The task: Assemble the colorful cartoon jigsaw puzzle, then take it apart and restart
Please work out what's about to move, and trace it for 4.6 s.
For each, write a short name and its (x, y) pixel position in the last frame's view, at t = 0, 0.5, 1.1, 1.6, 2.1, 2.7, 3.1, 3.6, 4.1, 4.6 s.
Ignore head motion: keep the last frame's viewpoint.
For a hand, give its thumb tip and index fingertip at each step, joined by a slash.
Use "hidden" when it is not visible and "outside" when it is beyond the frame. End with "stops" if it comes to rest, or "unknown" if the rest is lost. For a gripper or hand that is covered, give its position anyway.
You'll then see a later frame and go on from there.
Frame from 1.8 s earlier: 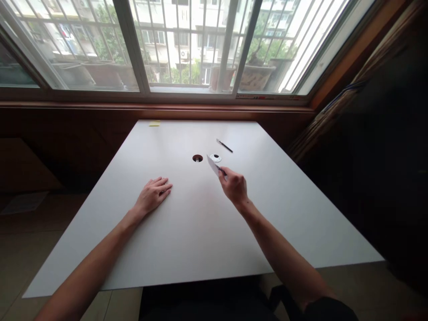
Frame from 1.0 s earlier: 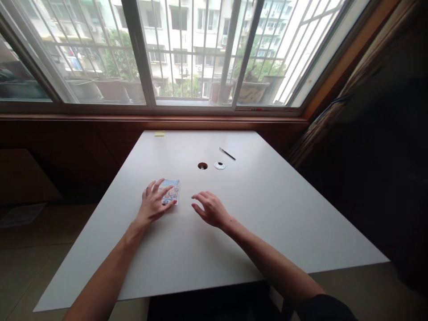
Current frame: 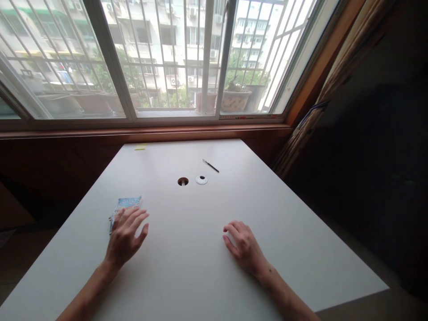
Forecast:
colorful cartoon reference picture: (127, 212) (127, 212) (127, 212) (129, 210) (179, 195) (217, 201) stops
pile of jigsaw pieces: (133, 221) (127, 225) (127, 225) (127, 225) (127, 225) (127, 225) (127, 225) (130, 218) (123, 220) (127, 218)
left hand: (147, 226)/(150, 217) (187, 250)/(185, 221) (155, 225)/(156, 213) (130, 217)/(130, 215) (189, 209)/(189, 211) (217, 211)/(222, 207) (119, 215)/(119, 210) (135, 222)/(135, 213) (124, 214)/(128, 212) (137, 219)/(142, 213)
right hand: (228, 236)/(225, 235) (202, 252)/(202, 221) (213, 235)/(209, 224) (213, 236)/(210, 234) (214, 231)/(214, 229) (226, 219)/(223, 212) (216, 231)/(214, 230) (214, 233)/(213, 235) (215, 232)/(214, 233) (220, 226)/(219, 224)

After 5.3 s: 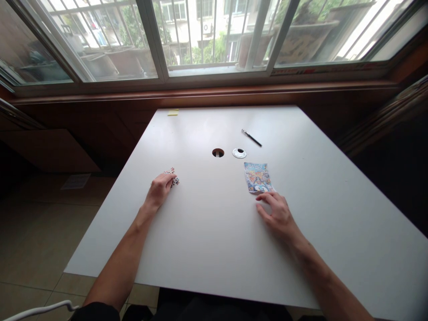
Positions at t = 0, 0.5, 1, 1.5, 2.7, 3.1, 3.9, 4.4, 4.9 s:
pile of jigsaw pieces: (170, 178) (164, 182) (164, 182) (163, 183) stops
navy and white jigsaw piece: (177, 181) (184, 181) (185, 190) stops
left hand: (173, 179)/(177, 177) (185, 185)/(183, 180) (176, 186)/(177, 182) (166, 187)/(165, 178) (154, 176)/(150, 175) (154, 176)/(149, 181) (154, 177)/(154, 177) (167, 181)/(166, 178) (168, 183)/(167, 179)

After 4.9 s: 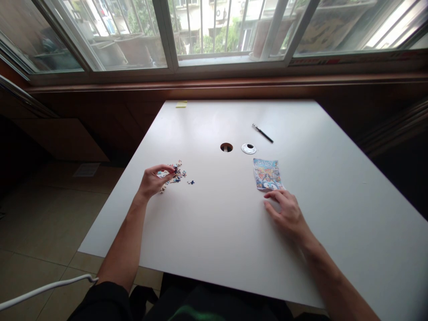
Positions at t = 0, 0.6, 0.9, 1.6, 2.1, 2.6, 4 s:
navy and white jigsaw piece: (191, 182) (191, 182) (191, 182) (191, 182) (191, 181) (197, 187) (197, 194)
blue-purple patterned jigsaw piece: (175, 169) (221, 207) (226, 207) (270, 195) (267, 199) stops
left hand: (175, 175)/(174, 171) (218, 207)/(221, 211) (218, 207)/(226, 211) (186, 180)/(188, 178) (190, 182)/(191, 182) (199, 193)/(196, 184) (167, 173)/(169, 173)
right hand: (267, 202)/(266, 198) (250, 215)/(245, 210) (236, 225)/(225, 210) (274, 202)/(271, 196) (272, 203)/(270, 201) stops

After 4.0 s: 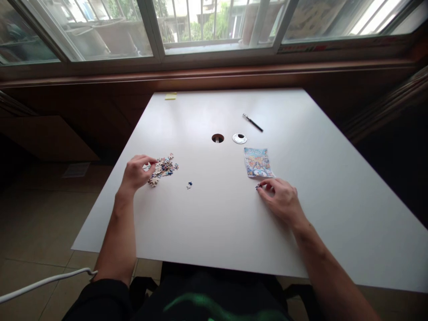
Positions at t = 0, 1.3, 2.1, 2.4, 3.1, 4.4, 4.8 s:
pale blue jigsaw piece: hidden (175, 175) (227, 207) (238, 194) (253, 185) stops
turquoise jigsaw piece: hidden hidden hidden hidden hidden (175, 171) (198, 187)
left hand: (158, 167)/(160, 166) (175, 178)/(174, 173) (225, 210)/(226, 205) (218, 202)/(219, 191) (174, 167)/(173, 167) (174, 178)/(175, 168) (200, 195)/(198, 187)
right hand: (261, 189)/(261, 187) (259, 187)/(259, 188) (230, 210)/(232, 207) (243, 196)/(244, 194) (256, 188)/(258, 186) (256, 189)/(257, 185) (245, 195)/(245, 194)

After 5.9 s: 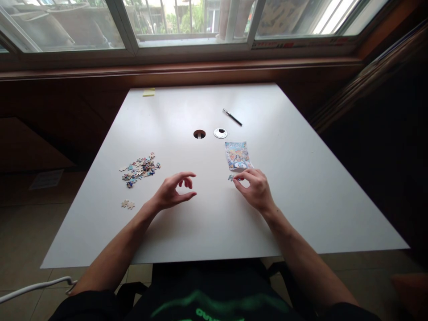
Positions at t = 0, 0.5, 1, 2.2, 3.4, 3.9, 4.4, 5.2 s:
navy and white jigsaw piece: (173, 183) (173, 183) (173, 183) (173, 183) (173, 183) (174, 186) (172, 194) (172, 194)
dark blue multicolored jigsaw piece: hidden hidden hidden (158, 189) (160, 184) (164, 192) (164, 196) (164, 196)
left hand: (195, 194)/(196, 178) (190, 188)/(192, 184) (169, 177)/(170, 176) (155, 188)/(155, 191) (156, 183)/(154, 187) (170, 194)/(176, 192) (151, 174)/(151, 169) (166, 190)/(167, 187)

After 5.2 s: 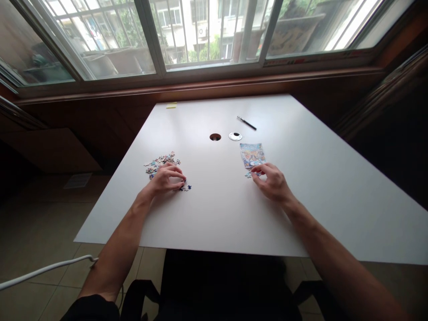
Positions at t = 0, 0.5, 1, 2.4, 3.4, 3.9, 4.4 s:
left hand: (184, 182)/(185, 180) (170, 169)/(168, 168) (176, 167)/(175, 164) (247, 174)/(245, 176) (171, 162)/(171, 159) (181, 170)/(180, 168) (175, 166)/(175, 164)
right hand: (254, 174)/(252, 173) (261, 169)/(260, 168) (262, 169)/(260, 167) (267, 169)/(266, 168) (264, 168)/(264, 168) stops

